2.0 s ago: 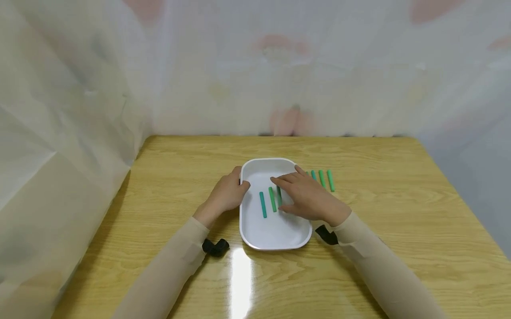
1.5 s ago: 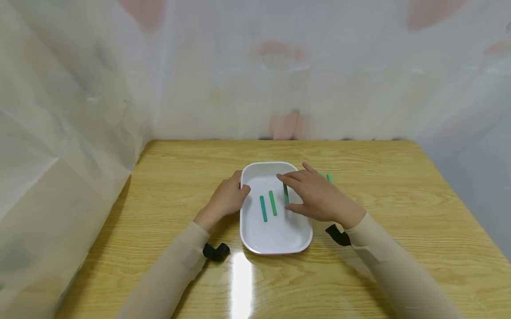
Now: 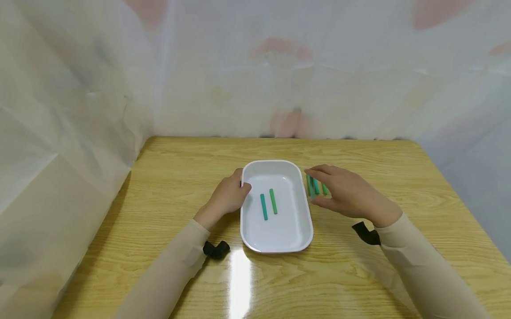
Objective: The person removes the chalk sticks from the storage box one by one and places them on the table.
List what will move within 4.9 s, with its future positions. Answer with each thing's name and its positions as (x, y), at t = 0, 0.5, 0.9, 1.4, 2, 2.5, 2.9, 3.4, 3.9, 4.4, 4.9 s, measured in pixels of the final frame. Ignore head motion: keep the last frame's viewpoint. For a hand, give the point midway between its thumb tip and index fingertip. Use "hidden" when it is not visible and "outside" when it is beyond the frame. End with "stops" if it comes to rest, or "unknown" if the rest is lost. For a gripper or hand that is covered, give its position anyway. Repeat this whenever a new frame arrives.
dark green chalk stick: (311, 187) (315, 191) (316, 195) (315, 200) (315, 204) (315, 207) (314, 210) (313, 213) (313, 214) stops
right hand: (309, 187) (312, 191) (313, 194) (312, 199) (312, 204) (312, 207) (311, 210) (308, 214) (309, 215) (310, 214) (312, 205)

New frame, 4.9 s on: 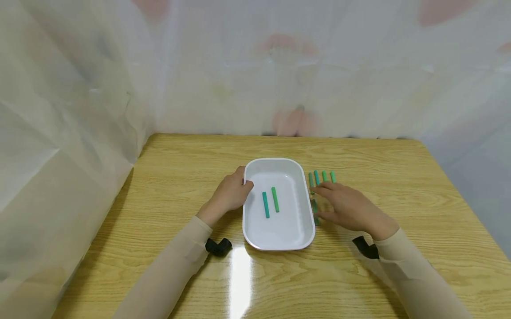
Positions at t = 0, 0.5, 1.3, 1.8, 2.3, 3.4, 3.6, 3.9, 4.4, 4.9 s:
right hand: (314, 203) (312, 191) (284, 188) (276, 193) (275, 198) (273, 201) (273, 201) (273, 201) (274, 201) (279, 198)

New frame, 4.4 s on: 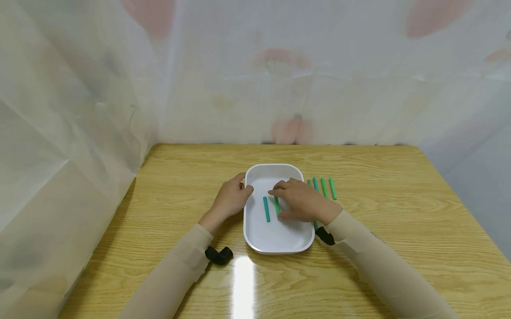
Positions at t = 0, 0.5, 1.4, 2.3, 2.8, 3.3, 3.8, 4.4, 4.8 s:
light green chalk stick: (277, 206) (281, 202) (288, 199) (297, 196) (303, 196) (307, 195) (312, 195) (316, 198) (318, 201)
right hand: (273, 207) (277, 203) (285, 200) (293, 197) (301, 196) (305, 195) (309, 195) (314, 197) (315, 199)

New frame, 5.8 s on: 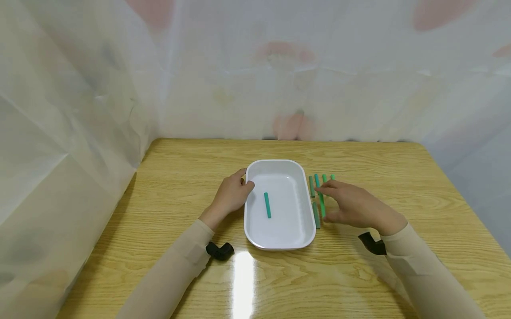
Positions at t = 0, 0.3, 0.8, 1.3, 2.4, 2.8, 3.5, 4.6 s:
light green chalk stick: (323, 206) (323, 209) (324, 212) (325, 213) (324, 215) (324, 215) (325, 216) (324, 219)

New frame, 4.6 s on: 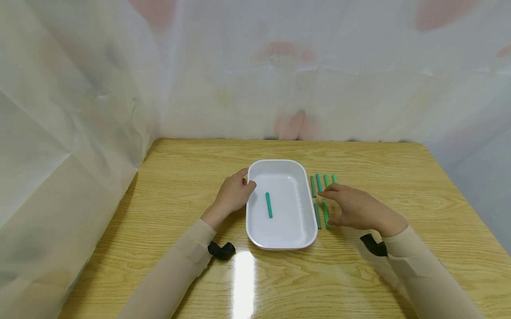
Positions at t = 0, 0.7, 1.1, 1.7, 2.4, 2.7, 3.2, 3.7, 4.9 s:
right hand: (324, 210) (323, 199) (321, 195) (312, 195) (302, 196) (297, 197) (291, 198) (284, 200) (276, 204)

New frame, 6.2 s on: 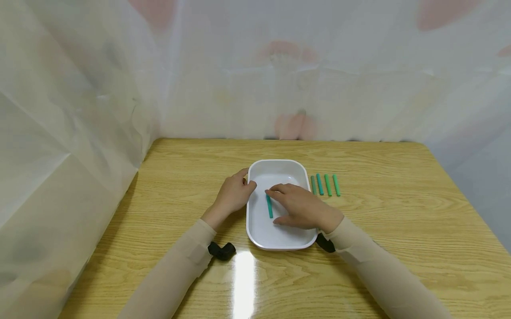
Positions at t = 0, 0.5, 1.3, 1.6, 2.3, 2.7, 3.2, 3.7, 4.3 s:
teal chalk stick: (270, 206) (270, 206) (269, 208) (270, 210) (270, 211) (270, 209) (273, 207) (277, 205) (282, 199)
right hand: (269, 208) (267, 208) (266, 212) (267, 212) (266, 212) (267, 212) (269, 210) (273, 207) (279, 203)

